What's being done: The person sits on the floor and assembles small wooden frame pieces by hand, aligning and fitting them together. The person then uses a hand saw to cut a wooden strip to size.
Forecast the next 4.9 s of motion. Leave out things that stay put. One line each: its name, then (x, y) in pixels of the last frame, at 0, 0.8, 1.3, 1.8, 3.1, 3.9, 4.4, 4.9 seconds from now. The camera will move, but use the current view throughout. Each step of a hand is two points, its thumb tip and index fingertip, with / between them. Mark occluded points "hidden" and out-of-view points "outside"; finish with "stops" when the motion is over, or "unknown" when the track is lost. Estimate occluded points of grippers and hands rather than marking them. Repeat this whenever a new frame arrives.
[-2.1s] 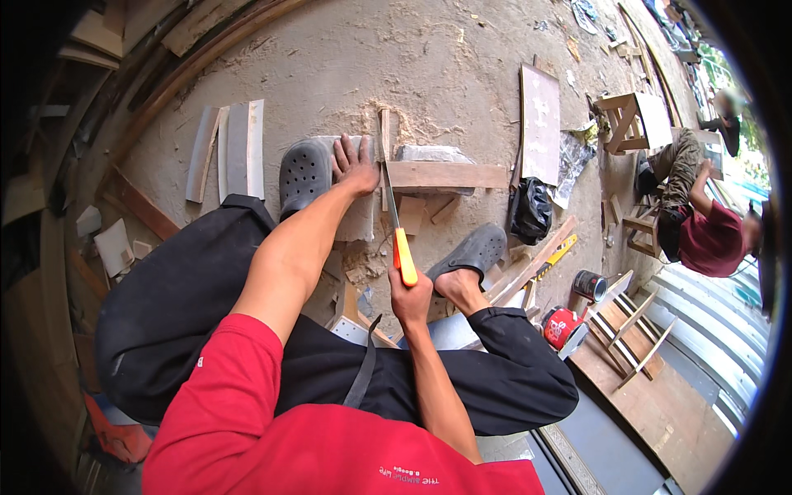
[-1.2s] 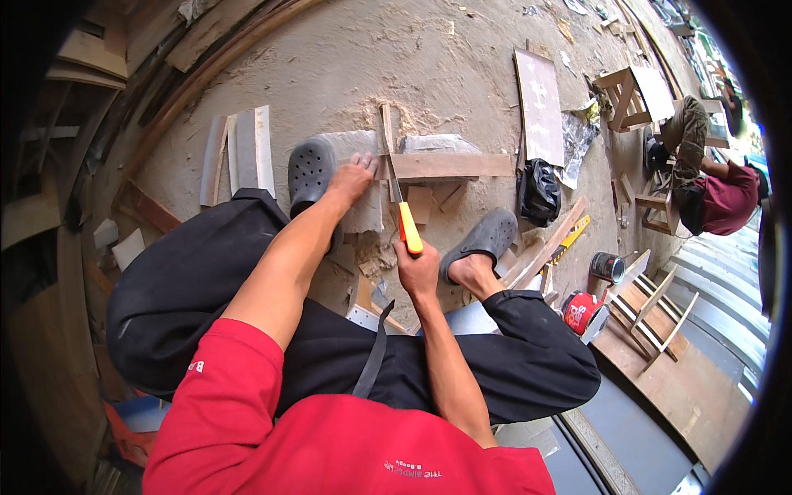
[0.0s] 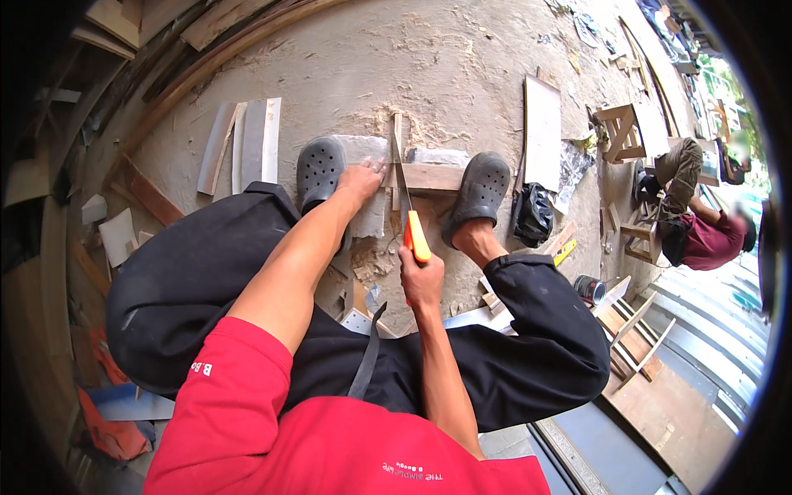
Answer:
hand saw with orange and yellow handle: (410, 208) (411, 221) (412, 214) (412, 227) (415, 236) (412, 213) (411, 240) (421, 234)
right hand: (401, 249)/(403, 260) (404, 264)/(407, 275) (404, 262)/(407, 273) (406, 268)/(410, 279) (405, 279)/(408, 290) (404, 263)/(407, 275) (402, 284)/(406, 295) (414, 277)/(415, 279)

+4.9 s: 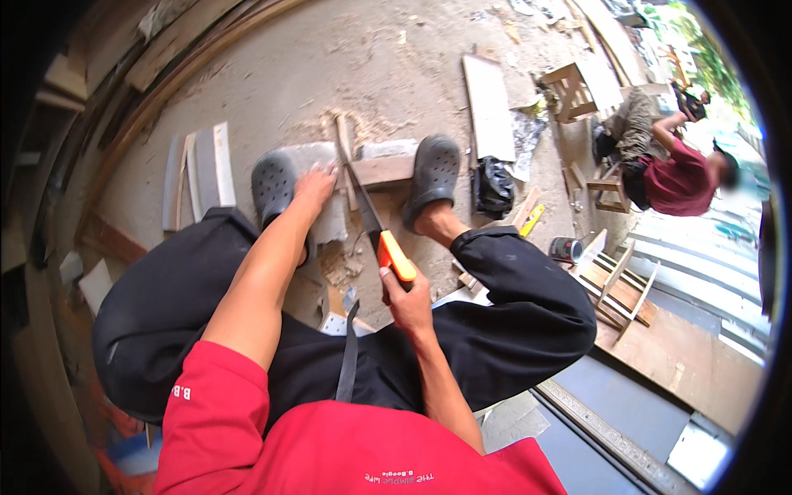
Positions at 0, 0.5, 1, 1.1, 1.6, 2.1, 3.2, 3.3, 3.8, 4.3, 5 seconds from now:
hand saw with orange and yellow handle: (380, 228) (368, 212) (371, 215) (369, 221) (370, 209) (377, 216) (364, 203) (370, 225) (372, 217) (368, 222) (374, 236)
left hand: (328, 181)/(335, 171) (325, 185)/(334, 169) (324, 185)/(333, 171) (322, 185)/(332, 169) (323, 187)/(333, 171) (323, 185)/(334, 173) (324, 185)/(332, 173) (325, 185)/(333, 174) (325, 185)/(334, 173) (323, 185)/(332, 173) (309, 188)/(324, 172)
right hand: (381, 270)/(383, 273) (369, 248)/(387, 223) (379, 259)/(388, 227) (377, 260)/(386, 226) (382, 257)/(387, 225) (385, 255)/(391, 223) (372, 251)/(377, 219) (379, 263)/(385, 229) (378, 258)/(383, 227) (380, 269)/(385, 238) (378, 274)/(389, 236)

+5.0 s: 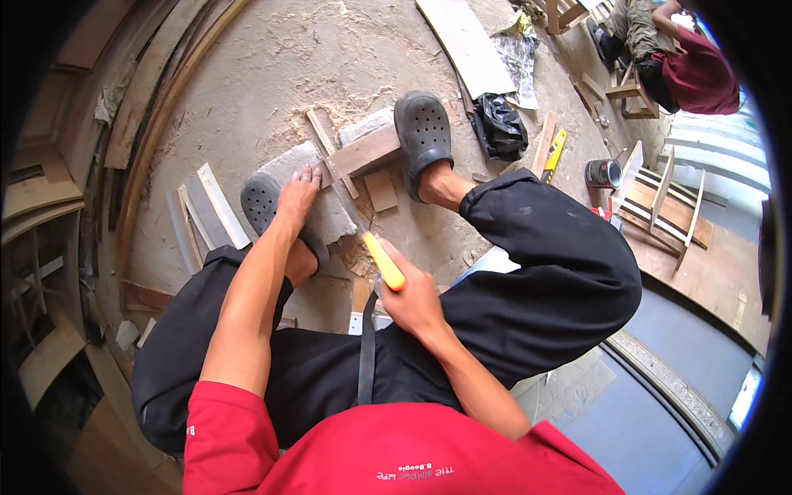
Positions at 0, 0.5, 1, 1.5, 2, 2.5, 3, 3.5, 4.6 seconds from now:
hand saw with orange and yellow handle: (364, 230) (362, 213) (367, 222) (363, 219) (358, 209) (367, 237) (356, 202) (373, 231) (364, 214)
left hand: (306, 191)/(316, 170) (317, 184)/(323, 168) (318, 183)/(328, 166) (318, 187)/(328, 166) (312, 199)/(325, 167) (312, 206)/(322, 169) (320, 210)/(325, 169) (320, 206)/(324, 167) (325, 204)/(324, 166)
right hand: (380, 268)/(379, 226) (386, 253)/(380, 218) (394, 268)/(384, 231) (385, 259)/(379, 225) (381, 253)/(377, 219) (384, 276)/(379, 238) (380, 250)/(376, 214) (389, 264)/(385, 233) (386, 257)/(383, 225)

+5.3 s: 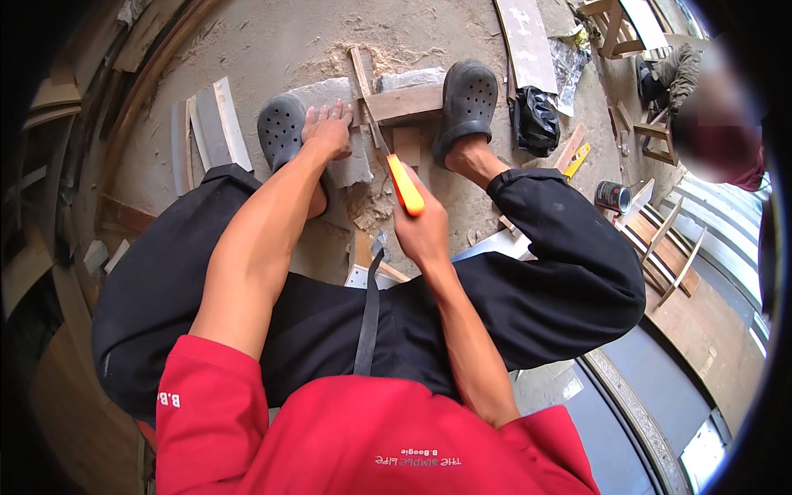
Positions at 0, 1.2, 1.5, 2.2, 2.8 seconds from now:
hand saw with orange and yellow handle: (391, 156) (395, 186) (412, 212) (495, 198) (465, 190)
left hand: (340, 146)/(349, 107) (340, 146)/(347, 109) (338, 149)/(344, 105) (381, 188)/(392, 150) (369, 188)/(387, 174)
right hand: (403, 205)/(405, 171) (409, 237)/(413, 195) (423, 266)/(433, 226) (499, 266)/(512, 225) (476, 252)/(487, 210)

